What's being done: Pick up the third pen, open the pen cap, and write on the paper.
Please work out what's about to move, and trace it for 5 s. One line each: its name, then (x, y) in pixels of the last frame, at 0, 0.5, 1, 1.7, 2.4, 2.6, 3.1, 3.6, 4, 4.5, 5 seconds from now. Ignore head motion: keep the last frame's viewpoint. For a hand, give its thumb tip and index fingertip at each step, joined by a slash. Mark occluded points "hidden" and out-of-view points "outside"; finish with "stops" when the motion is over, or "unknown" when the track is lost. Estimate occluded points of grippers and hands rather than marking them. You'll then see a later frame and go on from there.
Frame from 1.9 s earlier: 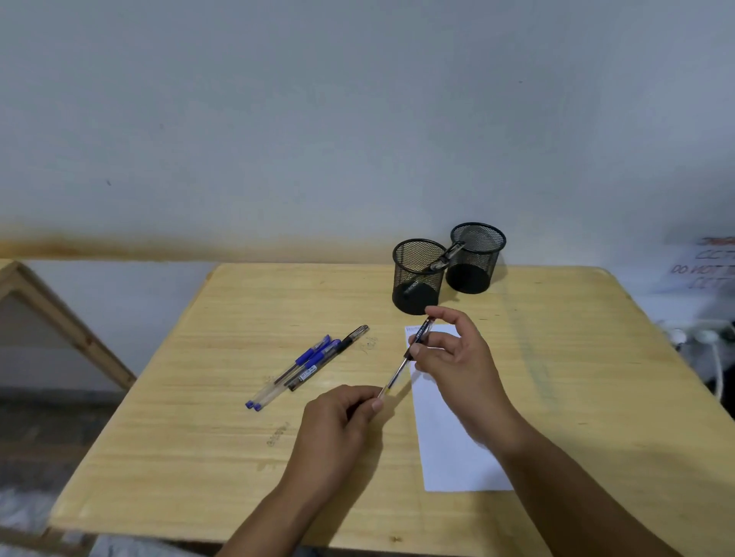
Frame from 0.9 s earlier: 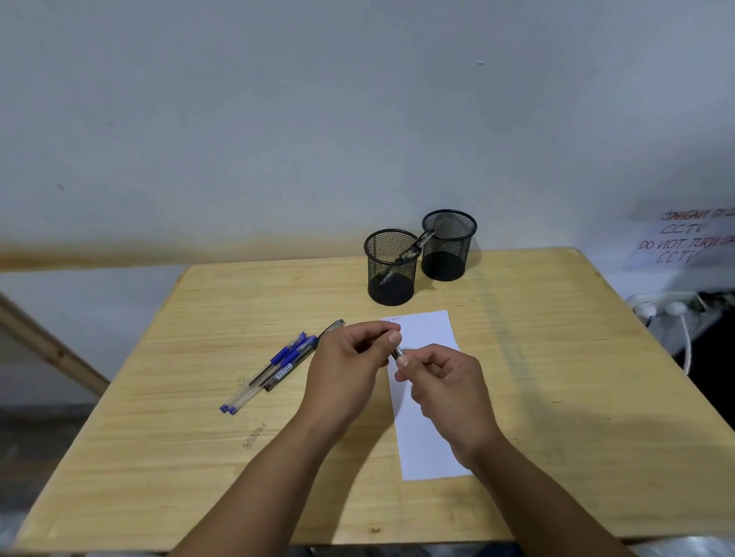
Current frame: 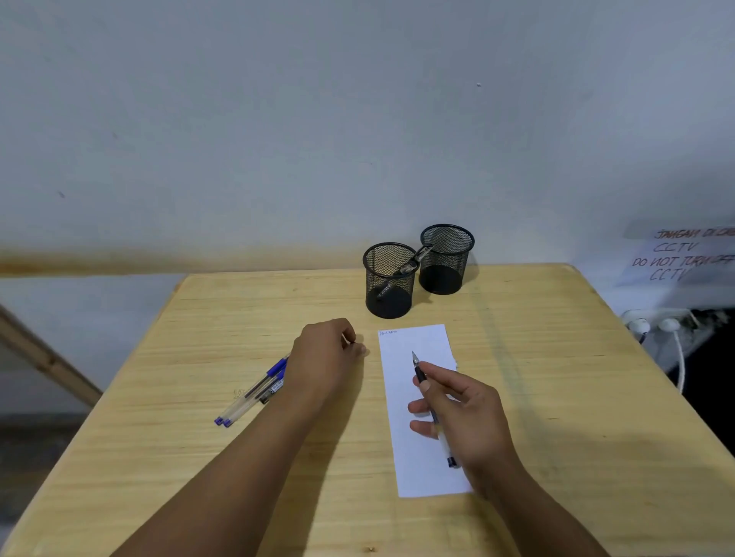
black gel pen with clear barrel: (434, 411) (440, 395) (456, 352) (443, 309) stops
left hand: (363, 342)/(354, 341) (394, 374)/(384, 356) (409, 393)/(386, 341) stops
right hand: (422, 380)/(417, 362) (443, 372)/(430, 350) (426, 345)/(429, 320) (416, 317)/(413, 315) (408, 322)/(414, 322) stops

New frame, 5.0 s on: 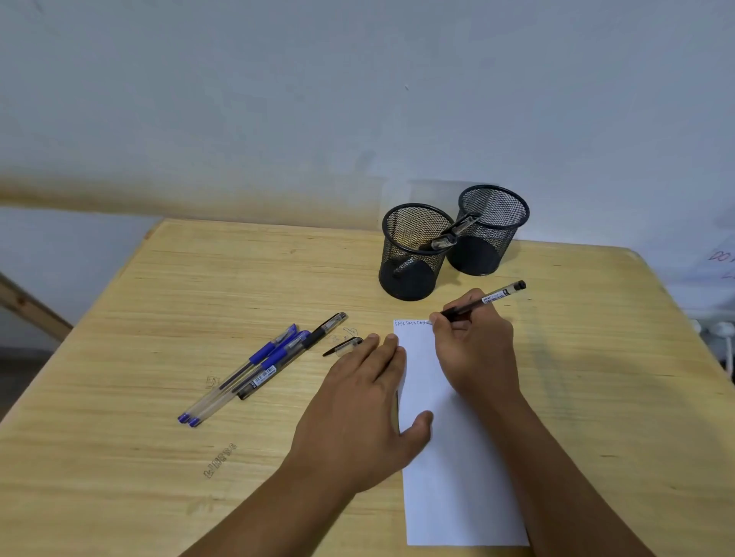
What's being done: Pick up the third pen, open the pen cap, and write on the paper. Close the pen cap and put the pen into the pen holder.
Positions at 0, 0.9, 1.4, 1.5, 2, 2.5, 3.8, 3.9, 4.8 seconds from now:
black gel pen with clear barrel: (478, 302) (513, 301) (517, 361) (516, 369) (509, 392) (501, 391) (533, 312) (536, 275) (459, 222)
clear pen cap with black clip: (342, 346) (342, 346) (349, 353) (350, 355) (358, 364) (395, 380) (476, 340) (524, 337) hidden
left hand: (430, 407)/(405, 329) (431, 410)/(403, 345) (361, 354)/(363, 343) (357, 346)/(359, 337) (362, 355)/(373, 348) (381, 386)/(378, 370) (426, 354)/(412, 323) (417, 319)/(396, 288) (437, 279)/(411, 257)
right hand: (434, 313)/(444, 312) (463, 307)/(465, 310) (464, 372)/(468, 371) (466, 383)/(469, 382) (454, 406)/(458, 396) (457, 396)/(464, 389) (513, 315)/(500, 317) (530, 291)/(516, 290) (475, 220)/(463, 194)

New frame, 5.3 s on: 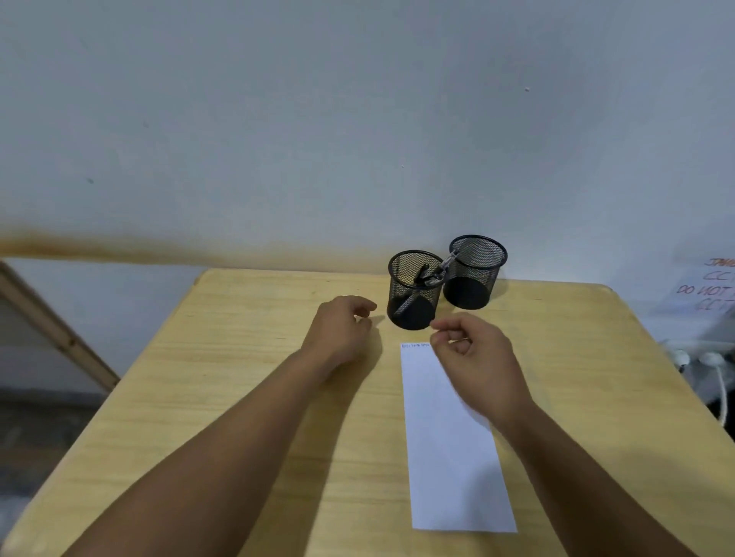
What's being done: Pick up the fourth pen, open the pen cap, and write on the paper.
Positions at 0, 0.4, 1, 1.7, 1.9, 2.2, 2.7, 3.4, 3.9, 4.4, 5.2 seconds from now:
black gel pen with smoky barrel: (316, 380) (317, 382) (336, 386) (423, 402) (449, 414) (458, 418) (472, 432) (516, 372) (479, 322) stops
smoky pen cap with black clip: (345, 349) (344, 348) (341, 349) (401, 380) (415, 389) (412, 386) (359, 361) (351, 354) stops
left hand: (365, 317)/(375, 306) (336, 337)/(361, 338) (338, 339)/(346, 338) (397, 373)/(400, 370) (409, 383)/(414, 381) (406, 384)/(413, 378) (356, 362)/(357, 363) (442, 392)/(413, 332) (443, 391)/(416, 327) stops
right hand: (440, 335)/(431, 326) (307, 424)/(306, 384) (322, 419)/(336, 407) (426, 400)/(421, 396) (435, 399)/(428, 398) (426, 396)/(433, 403) (462, 401)/(449, 371) (476, 362)/(475, 347) (452, 327)/(450, 326) (445, 335)/(453, 331) (440, 336)/(449, 336)

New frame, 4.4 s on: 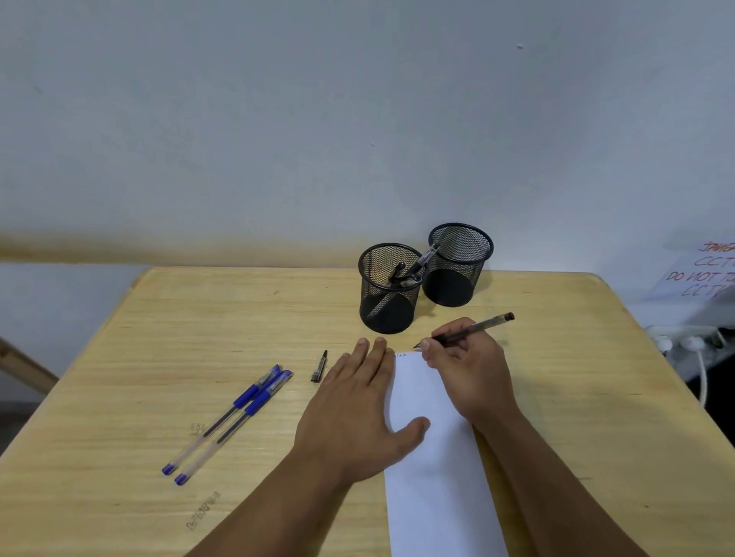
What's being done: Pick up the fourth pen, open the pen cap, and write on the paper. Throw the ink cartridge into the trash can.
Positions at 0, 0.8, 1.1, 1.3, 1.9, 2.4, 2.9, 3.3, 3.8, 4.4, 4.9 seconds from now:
black gel pen with smoky barrel: (464, 332) (460, 334) (464, 334) (464, 334) (502, 333) (523, 414) (525, 430) (533, 426) (544, 450) (575, 497) (641, 536)
smoky pen cap with black clip: (319, 368) (319, 368) (319, 368) (319, 368) (319, 368) (317, 368) (314, 368) (387, 411) (438, 449) (480, 475) (545, 500)
left hand: (426, 410)/(392, 331) (426, 410)/(392, 331) (427, 408)/(392, 331) (425, 410)/(391, 332) (423, 404)/(390, 333) (324, 350)/(313, 334) (303, 368)/(321, 348) (378, 414)/(391, 392) (434, 466)/(440, 458) (472, 479)/(479, 465) (537, 504)/(546, 496)
right hand: (425, 341)/(434, 337) (420, 342)/(430, 342) (421, 342)/(433, 343) (424, 342)/(435, 343) (457, 332)/(458, 333) (469, 414)/(469, 415) (469, 429)/(472, 428) (474, 422)/(475, 420) (477, 447)/(481, 445) (503, 485)/(515, 477) (573, 518)/(573, 500)

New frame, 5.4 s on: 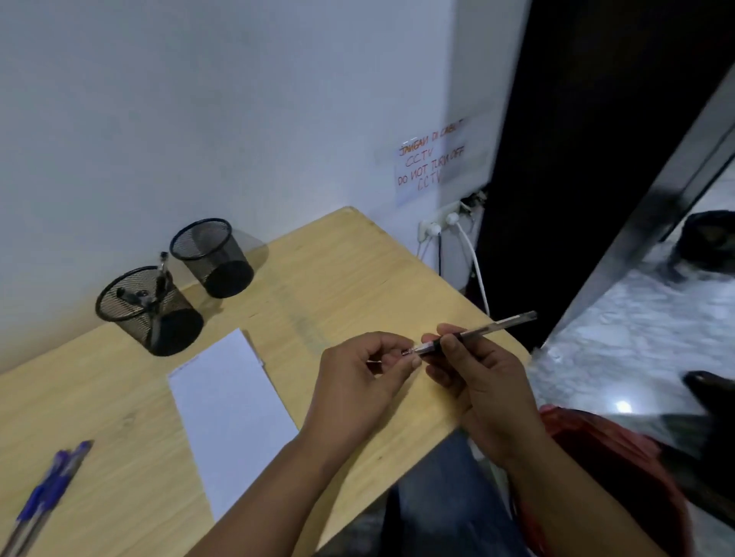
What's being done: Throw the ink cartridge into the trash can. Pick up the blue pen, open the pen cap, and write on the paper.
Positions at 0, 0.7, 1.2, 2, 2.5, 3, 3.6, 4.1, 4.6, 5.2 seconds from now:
black gel pen with smoky barrel: (471, 334) (664, 484) hidden hidden hidden hidden hidden hidden hidden hidden
smoky pen cap with black clip: (418, 350) (616, 484) hidden hidden hidden hidden hidden hidden hidden hidden
blue gel pen: (52, 505) hidden hidden hidden (74, 460) (74, 480) (207, 400) (194, 377) (227, 395) (258, 417)
blue pen cap: (77, 458) hidden hidden hidden (81, 451) (54, 420) (157, 373) (171, 366) (158, 371) (153, 425)
left hand: (414, 356)/(419, 348) (531, 390)/(518, 338) (519, 376)/(512, 329) (100, 449)/(111, 411) (70, 455)/(79, 452) (41, 432)/(58, 437) (152, 369)/(164, 370) (176, 361)/(188, 367) (145, 363)/(159, 375) (141, 389)/(126, 385)
right hand: (450, 341)/(436, 332) (633, 471)/(625, 478) (617, 450)/(609, 441) (244, 385)/(230, 386) (99, 463)/(89, 461) (61, 465)/(72, 447) (174, 391)/(169, 389) (181, 373)/(187, 386) (224, 384)/(200, 383) (236, 394)/(217, 381)

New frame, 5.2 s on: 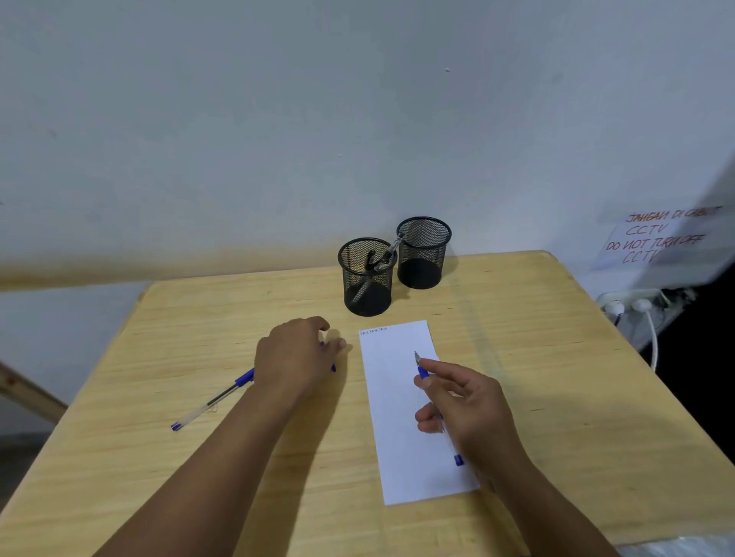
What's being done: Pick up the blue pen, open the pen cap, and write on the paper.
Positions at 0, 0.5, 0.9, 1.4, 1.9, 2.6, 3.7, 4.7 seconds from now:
blue gel pen: (439, 409) (457, 351) (435, 304) (432, 303) (429, 306) (431, 306) (430, 305) (444, 303)
blue pen cap: (333, 365) (322, 355) stops
left hand: (341, 334)/(326, 324) (408, 388)/(374, 330) (409, 388)/(377, 325) (409, 389)/(376, 324) (408, 391)/(377, 329) (409, 393)/(379, 335) (408, 397)/(377, 344) (407, 393)/(376, 336)
right hand: (426, 379)/(419, 360) (424, 342)/(426, 321) (404, 321)/(404, 312) (398, 317)/(402, 317) (393, 319)/(398, 318) (395, 321)/(399, 319) (396, 322)/(400, 319) (407, 315)/(411, 312)

